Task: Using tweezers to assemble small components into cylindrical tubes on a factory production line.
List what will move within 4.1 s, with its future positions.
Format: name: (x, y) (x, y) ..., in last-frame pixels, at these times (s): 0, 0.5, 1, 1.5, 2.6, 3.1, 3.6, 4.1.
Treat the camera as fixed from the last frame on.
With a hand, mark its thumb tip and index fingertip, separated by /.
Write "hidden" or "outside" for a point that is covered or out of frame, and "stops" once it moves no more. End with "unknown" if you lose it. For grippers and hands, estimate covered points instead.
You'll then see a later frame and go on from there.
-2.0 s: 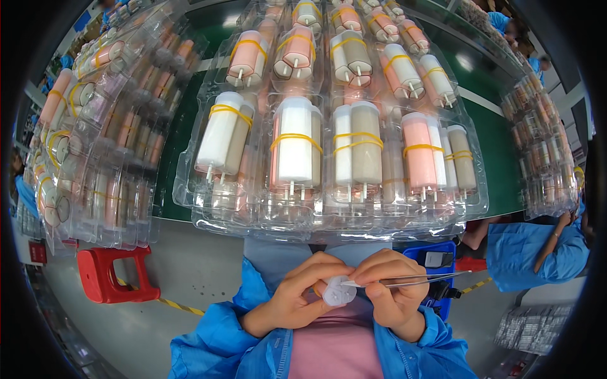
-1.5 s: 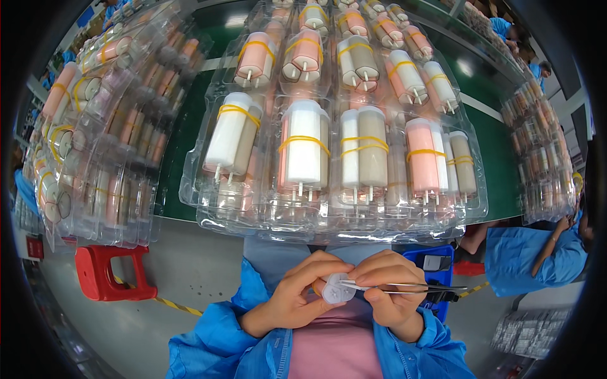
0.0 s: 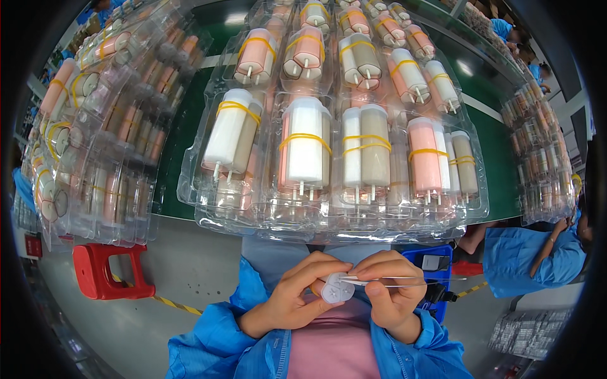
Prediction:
metal tweezers: (402, 280) (402, 281) (404, 285) (405, 283) (408, 283) (407, 285) (407, 288) (407, 297)

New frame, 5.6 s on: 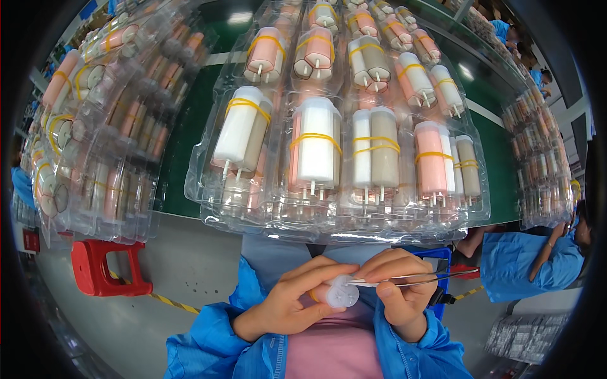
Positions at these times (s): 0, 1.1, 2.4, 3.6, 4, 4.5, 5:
metal tweezers: (412, 279) (405, 292) (405, 284) (407, 278) (404, 289) (400, 309) (416, 276)
rubber-banded tube bundle with cap: (337, 292) (340, 279) stops
left hand: (344, 309)/(352, 267) (345, 295)/(352, 254) (346, 292)/(354, 252) (347, 294)/(354, 250) (346, 294)/(353, 251) (345, 295)/(353, 251) (349, 302)/(357, 256)
right hand: (368, 287)/(368, 275) (360, 295)/(362, 282) (357, 285)/(362, 274) (362, 280)/(364, 270) (353, 285)/(360, 276) (348, 290)/(356, 281) (377, 280)/(375, 271)

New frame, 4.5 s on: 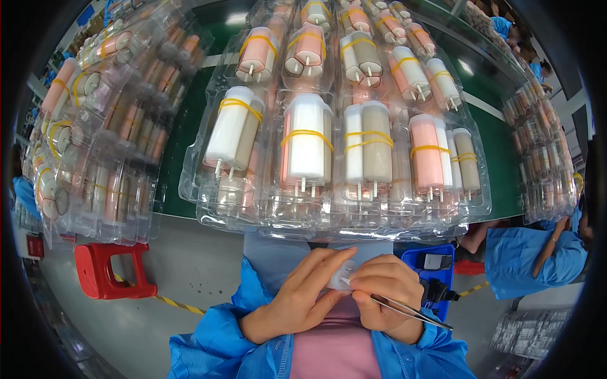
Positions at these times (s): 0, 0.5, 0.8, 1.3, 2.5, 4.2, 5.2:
metal tweezers: (400, 307) (415, 273) (413, 276) (412, 278) (415, 286) (414, 273) (410, 281)
left hand: (345, 293)/(352, 249) (349, 300)/(356, 254) (348, 300)/(355, 255) (347, 300)/(356, 255) (344, 298)/(351, 255) (345, 296)/(341, 256) (341, 293)/(338, 254)
right hand: (346, 289)/(355, 279) (376, 278)/(373, 269) (372, 277)/(373, 264) (367, 278)/(369, 267) (353, 281)/(359, 269) (376, 285)/(378, 268) (374, 290)/(371, 273)

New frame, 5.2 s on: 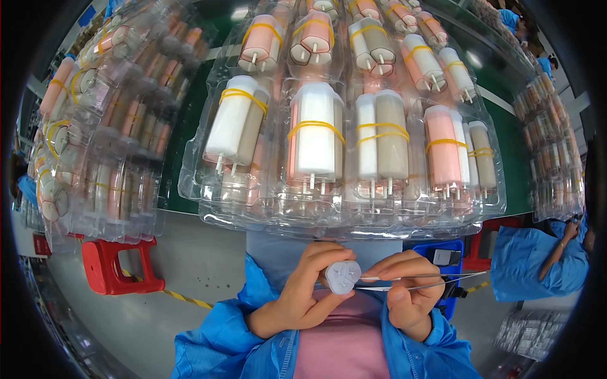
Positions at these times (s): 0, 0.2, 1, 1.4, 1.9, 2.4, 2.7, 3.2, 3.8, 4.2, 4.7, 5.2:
metal tweezers: (421, 280) (420, 289) (397, 318) (394, 321) (415, 290) (410, 292) (406, 290) stops
rubber-banded tube bundle with cap: (341, 277) (337, 278) (333, 279) (329, 281) (341, 270) (343, 275) stops
left hand: (349, 291)/(348, 251) (348, 285)/(342, 257) (342, 282)/(336, 260) (340, 281)/(335, 260) (351, 286)/(352, 246) (344, 284)/(349, 248) (342, 284)/(349, 248) (347, 284)/(350, 248) stops
right hand: (385, 290)/(381, 272) (379, 299)/(380, 276) (342, 314)/(354, 295) (340, 312)/(350, 296) (366, 293)/(372, 276) (356, 293)/(363, 278) (353, 290)/(359, 276) (355, 286)/(363, 274) (357, 279)/(363, 273) (357, 284)/(363, 278) stops

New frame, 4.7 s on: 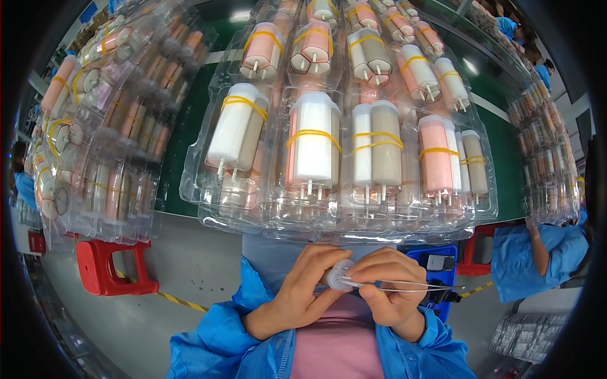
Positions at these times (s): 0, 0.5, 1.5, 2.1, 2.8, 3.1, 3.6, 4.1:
metal tweezers: (404, 286) (403, 289) (404, 285) (406, 280) (409, 278) (418, 280) (424, 278) (422, 274)
right hand: (351, 287)/(357, 276) (351, 288)/(356, 278) (352, 285)/(359, 275) (355, 282)/(360, 273) (364, 282)/(365, 274) (385, 290)/(377, 275) (403, 291)/(390, 268) (399, 285)/(388, 266)

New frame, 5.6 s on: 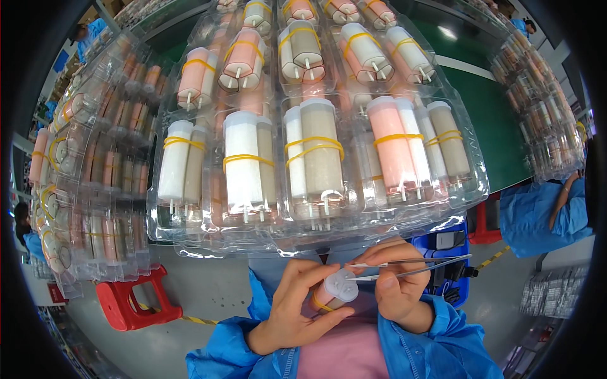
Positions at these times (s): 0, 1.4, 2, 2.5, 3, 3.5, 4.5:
metal tweezers: (410, 266) (406, 269) (411, 274) (413, 282) (502, 172) (485, 162) (491, 167)
rubber-banded tube bundle with cap: (334, 292) (326, 288) (328, 289) (332, 289) (277, 287) hidden hidden
rubber-banded tube bundle with cap: (257, 15) (257, 15) (257, 15) (257, 15) (257, 15) (257, 15) outside
left hand: (348, 312)/(333, 266) (336, 302)/(324, 261) (330, 304)/(333, 263) (328, 304)/(332, 256) (324, 344)/(237, 202) (231, 28)/(209, 2) (360, 61)/outside
right hand: (377, 277)/(369, 258) (376, 278)/(366, 261) (387, 281)/(372, 265) (391, 292)/(381, 273) (496, 158)/(487, 151) (476, 149)/(466, 148) (484, 156)/(476, 151)

